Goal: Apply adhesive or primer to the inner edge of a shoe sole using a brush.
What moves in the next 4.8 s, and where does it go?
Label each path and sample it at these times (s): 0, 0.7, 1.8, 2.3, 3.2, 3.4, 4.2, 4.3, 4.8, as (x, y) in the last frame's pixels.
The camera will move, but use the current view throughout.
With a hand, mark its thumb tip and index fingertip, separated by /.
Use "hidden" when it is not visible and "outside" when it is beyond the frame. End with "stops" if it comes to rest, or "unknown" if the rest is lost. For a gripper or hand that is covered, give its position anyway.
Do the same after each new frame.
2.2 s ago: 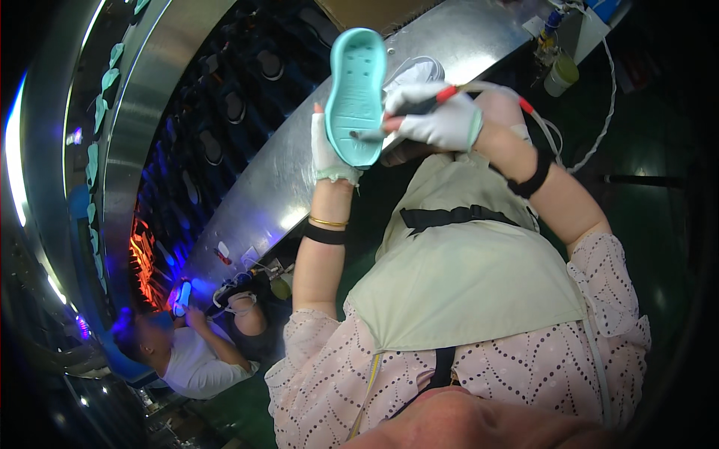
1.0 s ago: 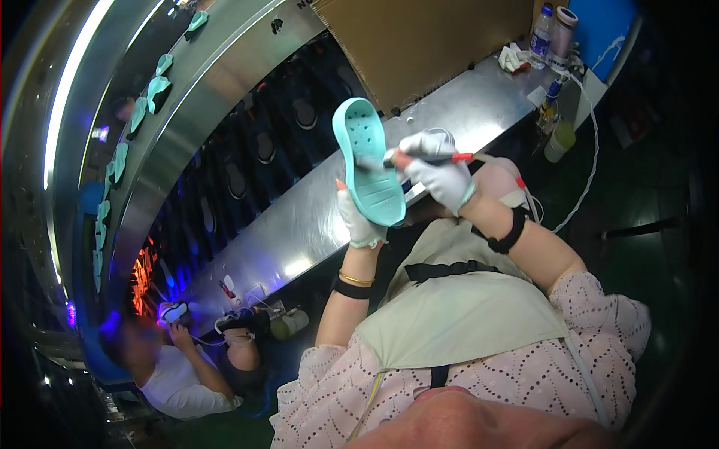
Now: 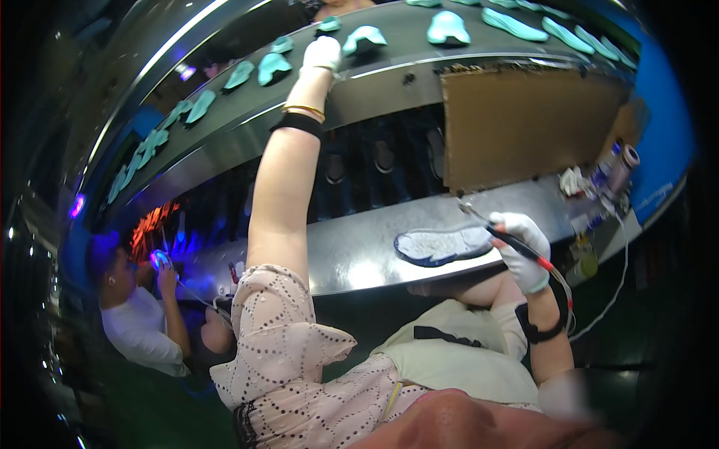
black and red glue brush: (508, 239) (494, 245) (469, 267) (455, 306) (460, 308) (470, 288) (463, 302) (459, 292) (463, 288)
turquoise shoe sole: (273, 68) (281, 98) (435, 286) (422, 292) (408, 249) (411, 253) (425, 256) (432, 253) (429, 261)
left hand: (334, 42)/(326, 36) (231, 112)/(243, 103) (400, 247)/(434, 241) (391, 255)/(439, 256) (365, 254)/(423, 235) (369, 251)/(423, 238) (392, 237)/(444, 240) (404, 231)/(446, 240) (427, 229)/(442, 246)
right hand: (494, 239)/(500, 230) (483, 249)/(486, 239) (449, 269)/(451, 255) (439, 306)/(439, 298) (440, 304)/(444, 298) (444, 290)/(447, 285) (444, 319)/(445, 308) (442, 306)/(444, 297) (447, 296)/(450, 293)

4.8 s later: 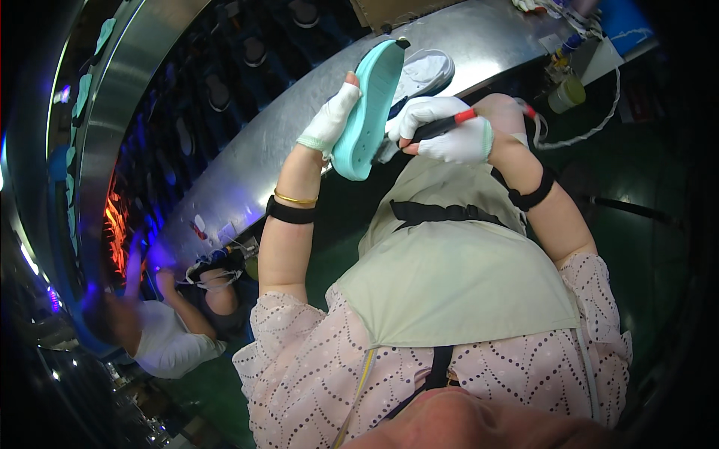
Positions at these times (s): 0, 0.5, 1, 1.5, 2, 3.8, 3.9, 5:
black and red glue brush: (428, 130) (452, 94) (422, 87) (411, 147) (422, 150) (421, 142) (424, 140) (393, 135)
turquoise shoe sole: (368, 110) (297, 86) (390, 133) (362, 121) (351, 117) (391, 109) (391, 111) (348, 86)
left hand: (350, 73)/(381, 87) (224, 99)/(285, 47) (339, 116)/(386, 96) (314, 116)/(361, 90) (297, 111)/(352, 85) (346, 84)/(375, 89) (349, 85)/(375, 90) (302, 106)/(345, 83)
right hand: (412, 147)/(414, 141) (426, 117)/(421, 101) (395, 92)/(395, 82) (392, 149)/(382, 132) (401, 160)/(399, 148) (405, 169)/(397, 152) (408, 168)/(399, 151) (364, 143)/(371, 129)

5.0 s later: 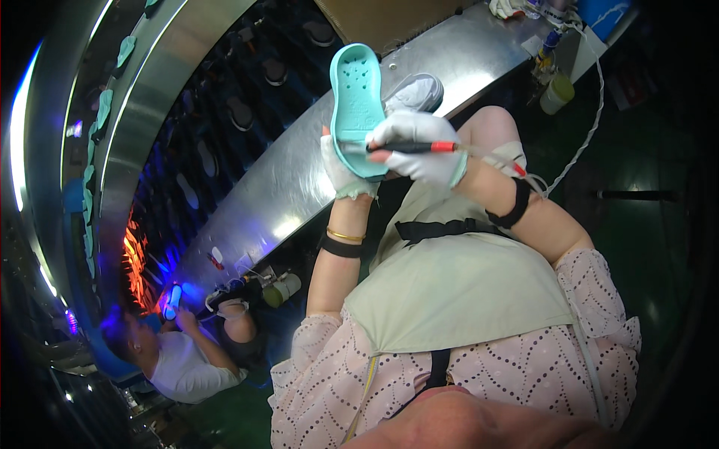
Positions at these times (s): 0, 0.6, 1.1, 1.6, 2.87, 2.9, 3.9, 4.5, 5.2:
black and red glue brush: (402, 147) (406, 130) (431, 102) (445, 97) (435, 121) (438, 123) (397, 181) (430, 189) (418, 183)
turquoise shoe sole: (358, 110) (344, 131) (243, 70) (119, 51) hidden hidden hidden hidden hidden
turquoise shoe sole: hidden hidden hidden (98, 109) (350, 229) (364, 225) (381, 186) (379, 187) (322, 159)
left hand: (319, 130)/(355, 107) (305, 151)/(348, 123) (185, 99)/(256, 51) (135, 54)/(120, 46) (265, 165)/(292, 167) (294, 168)/(327, 163) (335, 161)/(355, 141) (340, 188)/(389, 167) (280, 185)/(331, 131)
right hand: (378, 157)/(382, 143) (390, 138)/(386, 127) (412, 113)/(411, 94) (430, 107)/(431, 90) (421, 130)/(419, 115) (421, 133)/(419, 117) (385, 184)/(370, 164) (412, 195)/(406, 185) (390, 198)/(390, 188)

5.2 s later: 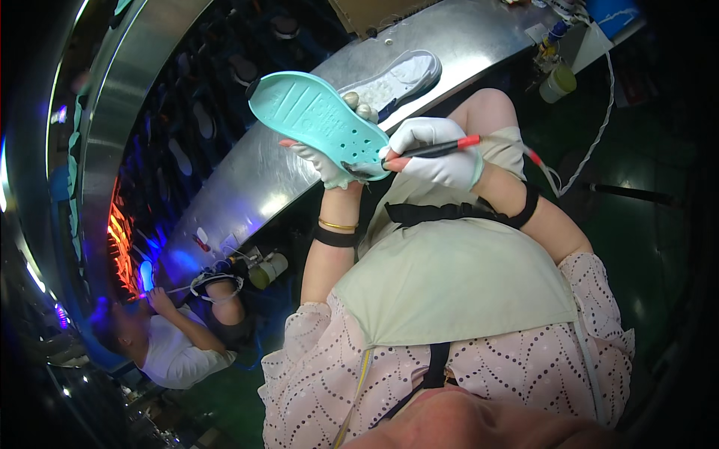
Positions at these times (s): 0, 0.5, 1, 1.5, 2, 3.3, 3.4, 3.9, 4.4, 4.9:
black and red glue brush: (424, 154) (421, 159) (412, 135) (424, 97) (414, 89) (401, 149) (402, 144) (408, 119) (398, 158) (393, 166)
turquoise shoe sole: (321, 123) (346, 120) (361, 123) (299, 106) (375, 144) (331, 131) (331, 129) (326, 102) (314, 105) (316, 99)
left hand: (273, 151)/(332, 96) (287, 121)/(370, 93) (339, 87)/(367, 94) (212, 127)/(277, 62) (334, 133)/(379, 110) (286, 134)/(335, 103) (283, 133)/(334, 101) (296, 131)/(327, 92) (278, 128)/(319, 88) (277, 115)/(327, 85)
right hand: (394, 167)/(393, 157) (413, 195)/(400, 177) (393, 158)/(393, 149) (415, 107)/(403, 92) (381, 91)/(387, 84) (376, 166)/(374, 158) (378, 160)/(377, 149) (376, 128)/(373, 123) (371, 177)/(370, 166) (367, 177)/(369, 168)

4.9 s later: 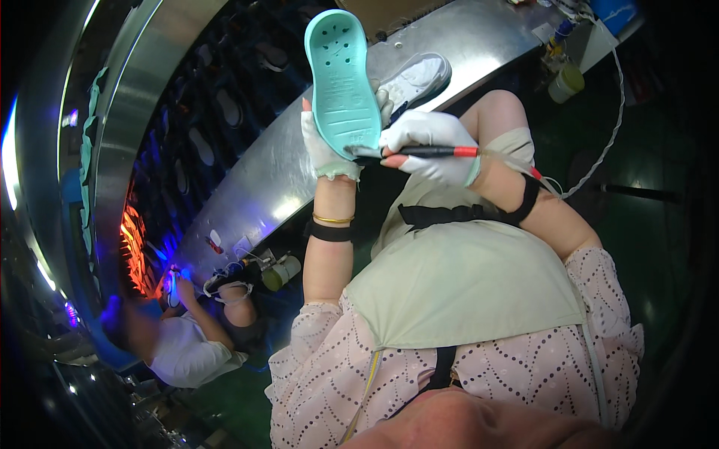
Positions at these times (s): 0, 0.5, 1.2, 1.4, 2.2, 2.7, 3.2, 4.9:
black and red glue brush: (418, 152) (407, 142) (429, 113) (407, 139) (392, 158) (392, 129) (417, 93) (456, 81)
turquoise shoe sole: (342, 86) (373, 95) (376, 122) (351, 96) (347, 109) (344, 123) (368, 121) (158, 13)
left hand: (302, 103)/(351, 76) (323, 89)/(362, 87) (345, 99)/(380, 103) (303, 105)/(358, 87) (325, 131)/(347, 108) (323, 140)/(348, 116) (338, 137)/(371, 113) (164, 11)/(162, 9)
right hand: (392, 163)/(394, 153) (392, 157)/(382, 148) (421, 142)/(409, 128) (387, 153)/(381, 142) (368, 156)/(367, 148) (363, 134)/(362, 131) (389, 88)/(389, 89) (439, 91)/(440, 76)

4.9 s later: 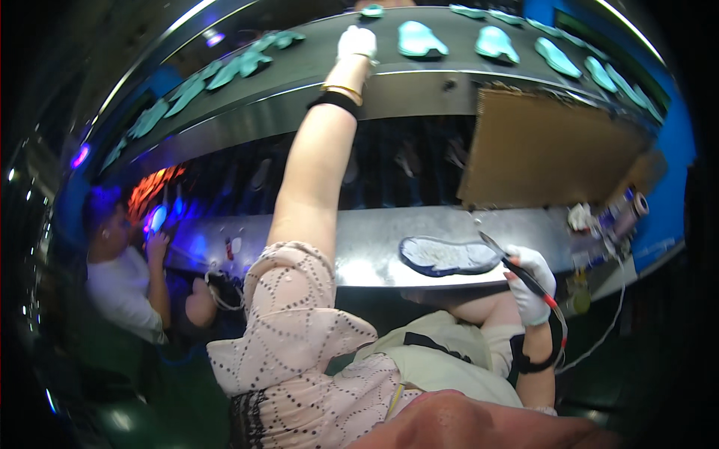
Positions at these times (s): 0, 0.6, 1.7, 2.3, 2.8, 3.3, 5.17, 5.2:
black and red glue brush: (520, 272) (511, 265) (510, 278) (474, 270) (464, 285) (446, 314) (457, 306) (460, 305)
turquoise shoe sole: hidden (255, 55) (417, 312) (435, 299) (432, 298) (414, 297) (426, 266) (426, 268)
left hand: (364, 38)/(361, 33) (276, 77)/(270, 64) (396, 259)/(440, 267) (401, 260)/(440, 254) (398, 260)/(432, 255) (390, 254)/(427, 255) (418, 234)/(441, 247) (419, 236)/(441, 247)
right hand: (505, 271)/(513, 263) (496, 265)/(504, 255) (500, 276)/(502, 268) (454, 270)/(459, 258) (445, 281)/(452, 264) (433, 314)/(434, 296) (434, 316)/(438, 310) (436, 316)/(440, 310)

